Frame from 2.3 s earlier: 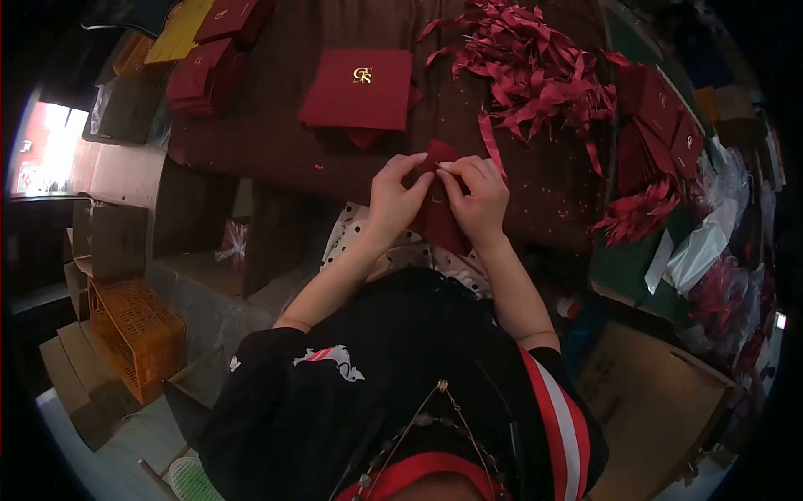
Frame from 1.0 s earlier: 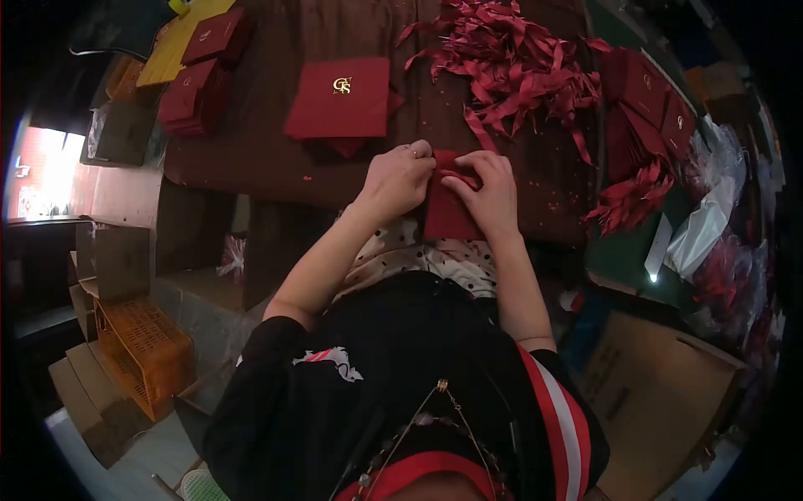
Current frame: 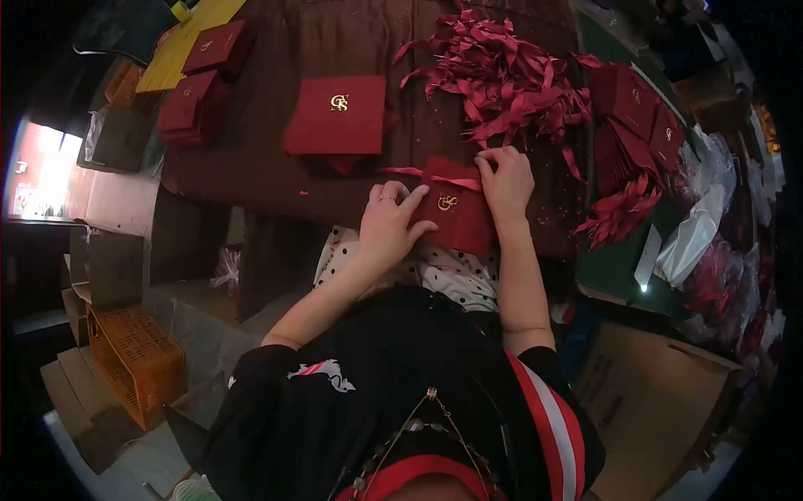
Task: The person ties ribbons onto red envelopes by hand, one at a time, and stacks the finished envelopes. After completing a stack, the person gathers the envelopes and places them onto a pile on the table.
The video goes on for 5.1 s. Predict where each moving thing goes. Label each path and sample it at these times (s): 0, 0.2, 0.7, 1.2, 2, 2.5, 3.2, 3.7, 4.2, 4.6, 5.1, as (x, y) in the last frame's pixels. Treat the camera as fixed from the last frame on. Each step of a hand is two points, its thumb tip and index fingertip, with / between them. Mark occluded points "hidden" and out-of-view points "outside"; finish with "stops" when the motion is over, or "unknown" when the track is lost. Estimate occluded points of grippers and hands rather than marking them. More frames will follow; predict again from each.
red envelope with gold logo: (457, 207) (447, 186) (455, 179) (454, 181) (458, 184) (459, 186) (471, 187) (446, 222) (461, 188) (454, 189) (454, 186)
red satin ribbon: (449, 180) (448, 155) (440, 161) (434, 158) (437, 162) (439, 163) (440, 173) (427, 198) (414, 225) (415, 178) (405, 183)
red satin ribbon: hidden hidden hidden hidden hidden hidden hidden hidden (527, 144) (516, 163) (516, 165)
left hand: (434, 226)/(422, 191) (421, 199)/(402, 170) (420, 204)/(404, 177) (418, 208)/(405, 190) (415, 209)/(415, 192) (411, 199)/(417, 189) (412, 229)/(423, 195) (399, 227)/(408, 218) (437, 155)/(427, 139) (409, 220)/(414, 200) (392, 204)/(389, 191)
right hand: (480, 160)/(487, 153) (492, 148)/(497, 144) (443, 183)/(444, 176) (435, 198)/(435, 192) (428, 200)/(427, 194) (431, 200)/(437, 190) (450, 201)/(460, 176) (471, 145)/(470, 137) (483, 163)/(486, 159) (468, 164)/(471, 162) (465, 167)/(468, 165)

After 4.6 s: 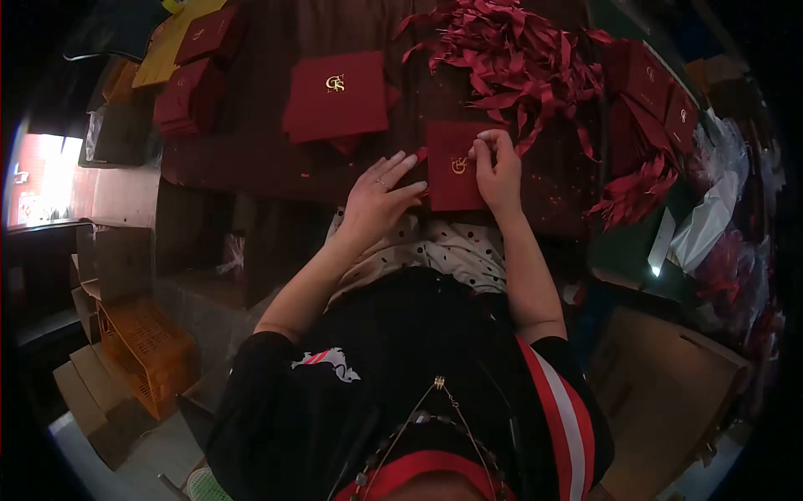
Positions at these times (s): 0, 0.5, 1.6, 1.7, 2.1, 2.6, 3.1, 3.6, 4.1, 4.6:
red envelope with gold logo: (462, 167) (462, 163) (461, 161) (461, 162) (461, 167) (464, 173) (465, 177) (482, 179) (492, 175) (484, 169)
red satin ribbon: (420, 155) (409, 162) (372, 186) (372, 184) (371, 186) (373, 177) (369, 168) (415, 140) (416, 137) (414, 132)
red satin ribbon: (527, 139) (527, 142) (521, 145) (519, 146) (519, 148) (513, 150) (445, 150) (429, 158) (485, 152) (491, 150)
left hand: (415, 200)/(420, 179) (396, 184)/(393, 170) (436, 156)/(428, 133) (437, 155)/(427, 132) (437, 159)/(433, 135) (435, 165)/(438, 141) (431, 152)/(434, 144) (382, 170)/(381, 169) (460, 196)/(452, 165) (452, 191)/(440, 161)
right hand: (477, 140)/(479, 139) (473, 143)/(476, 141) (449, 143)/(455, 139) (448, 143)/(454, 139) (453, 151)/(458, 145) (447, 151)/(452, 144) (452, 157)/(458, 149) (469, 159)/(476, 134) (523, 146)/(537, 135) (536, 151)/(540, 150)

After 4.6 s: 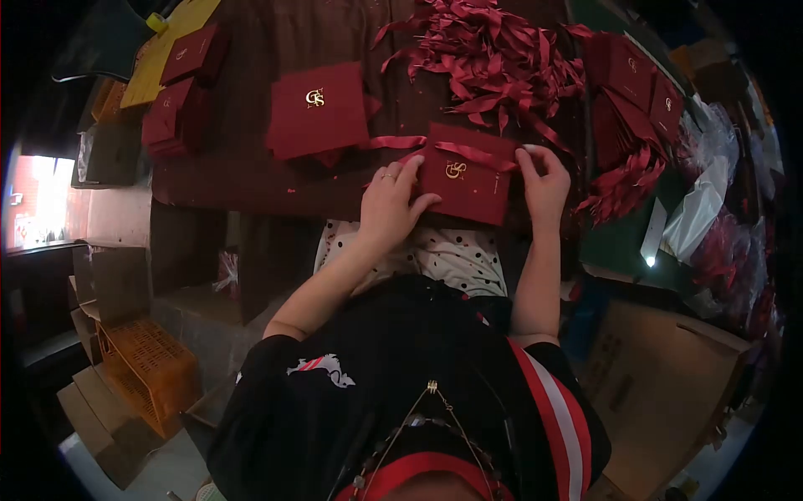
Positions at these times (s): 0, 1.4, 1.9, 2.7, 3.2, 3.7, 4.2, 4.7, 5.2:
red envelope with gold logo: (467, 174) (468, 171) (464, 168) (467, 167) (466, 184) (424, 245) (411, 240) (413, 253) (413, 253)
red envelope with gold logo: (317, 109) (317, 109) (317, 109) (317, 109) (317, 109) (317, 109) (317, 109) (317, 109) (390, 173)
red satin ribbon: (473, 154) (439, 154) (434, 154) (442, 157) (434, 191) (359, 246) (345, 245) (328, 280) (328, 280)
left hand: (436, 198)/(422, 168) (419, 189)/(416, 183) (415, 191)/(415, 183) (419, 185)/(422, 178) (351, 201)/(345, 184) (414, 278)/(429, 245) (410, 253)/(398, 216) (363, 208)/(366, 178) (401, 218)/(402, 170)
right hand: (518, 151)/(523, 151) (435, 193)/(440, 186) (434, 192)/(437, 185) (437, 194)/(446, 176) (434, 212)/(450, 174) (455, 233)/(462, 220) (460, 119)/(458, 108) (460, 113)/(461, 109) (535, 88)/(534, 81)

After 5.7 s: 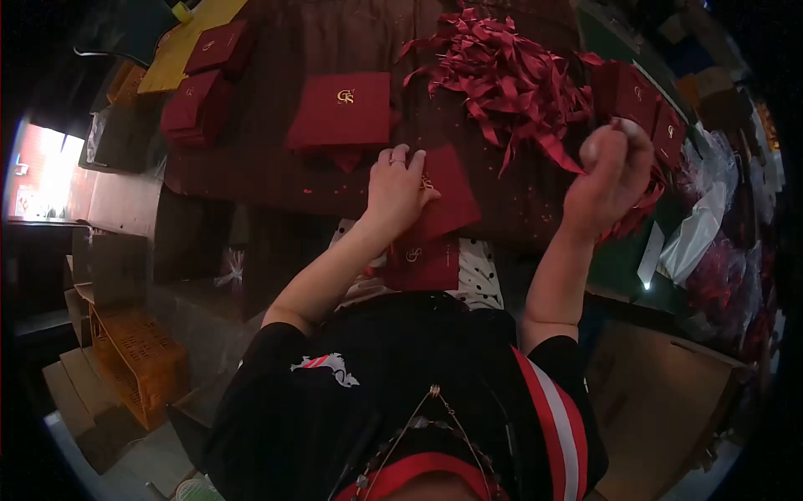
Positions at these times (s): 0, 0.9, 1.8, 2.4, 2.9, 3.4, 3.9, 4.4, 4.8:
red envelope with gold logo: (433, 195) (433, 209) (447, 207) (452, 209) (455, 210) (460, 213) (474, 200) (472, 196) (475, 194)
red satin ribbon: (561, 155) (439, 170) (438, 178) (438, 182) (439, 182) (444, 180) (433, 177) (462, 173) (486, 180)
left hand: (435, 191)/(422, 149) (424, 182)/(414, 164) (434, 193)/(426, 172) (433, 196)/(428, 175) (435, 199)/(435, 177) (433, 183)/(435, 176) (406, 181)/(407, 181) (449, 221)/(451, 193) (449, 216)/(446, 189)
right hand: (606, 128)/(608, 115) (442, 173)/(449, 171) (443, 176)/(449, 177) (444, 182)/(450, 181) (441, 185)/(446, 182) (449, 183)/(454, 177) (461, 173)/(472, 158) (492, 157)/(491, 145) (529, 228)/(534, 211)

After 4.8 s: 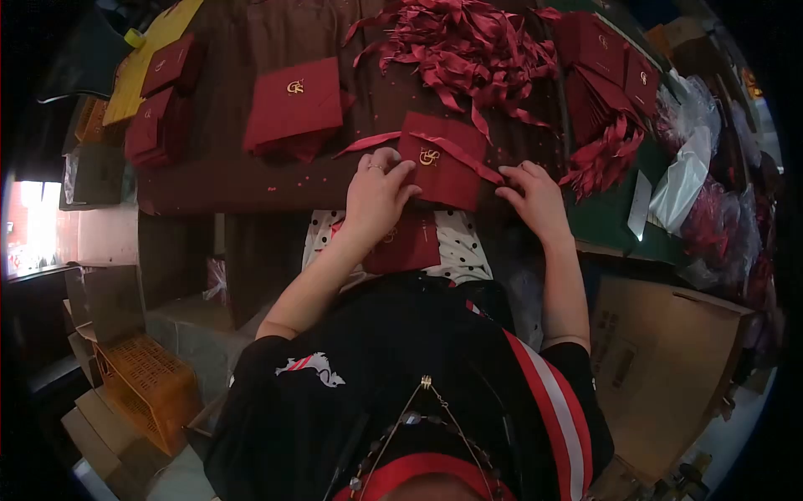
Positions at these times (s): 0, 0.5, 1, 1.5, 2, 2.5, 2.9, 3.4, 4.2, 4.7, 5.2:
red envelope with gold logo: (440, 163) (436, 155) (432, 155) (437, 156) (445, 153) (450, 155) (447, 156) (414, 172) (423, 181) (414, 183) (414, 183)
red satin ribbon: (450, 148) (438, 144) (423, 146) (420, 149) (429, 144) (399, 177) (412, 145) hidden hidden hidden hidden
red satin ribbon: hidden hidden hidden hidden hidden hidden hidden (486, 118) (481, 120) (464, 124) (458, 130)
left hand: (416, 190)/(409, 162) (409, 182)/(386, 161) (398, 181)/(387, 165) (395, 181)/(393, 166) (403, 176)/(404, 165) (332, 191)/(336, 185) (408, 202)/(424, 177) (344, 164)/(347, 153) (399, 179)/(369, 159) (394, 173)/(374, 156) (391, 174)/(380, 156)
right hand: (504, 190)/(506, 172) (424, 174)/(420, 166) (412, 171)/(418, 160) (412, 176)/(419, 164) (418, 176)/(430, 166) (429, 178)/(439, 155) (433, 173)/(439, 154) (512, 132)/(504, 117) (493, 142)/(484, 135) (408, 162)/(406, 153) (403, 166)/(406, 158)

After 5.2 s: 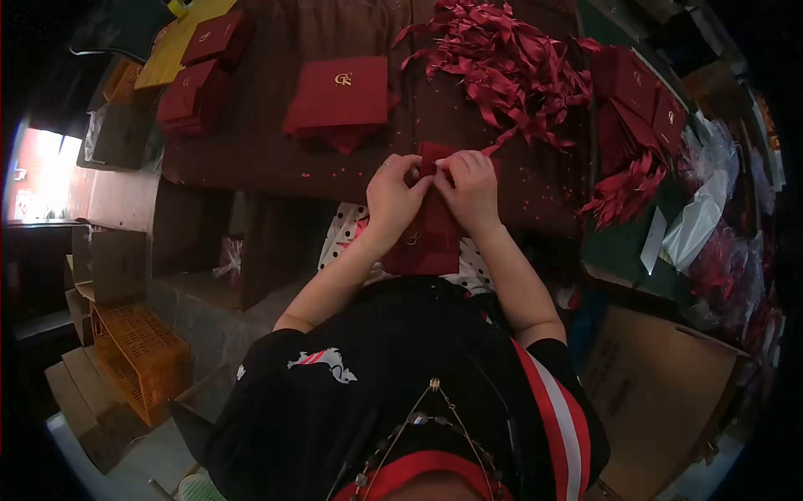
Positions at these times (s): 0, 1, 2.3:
red envelope with gold logo: (448, 190) (453, 195) (473, 194)
red satin ribbon: (497, 145) (505, 153) (464, 157)
left hand: (427, 178)/(418, 160) (417, 177)/(434, 155) (447, 210)/(441, 181)
right hand: (440, 172)/(445, 165) (447, 169)/(452, 158) (517, 138)/(516, 146)

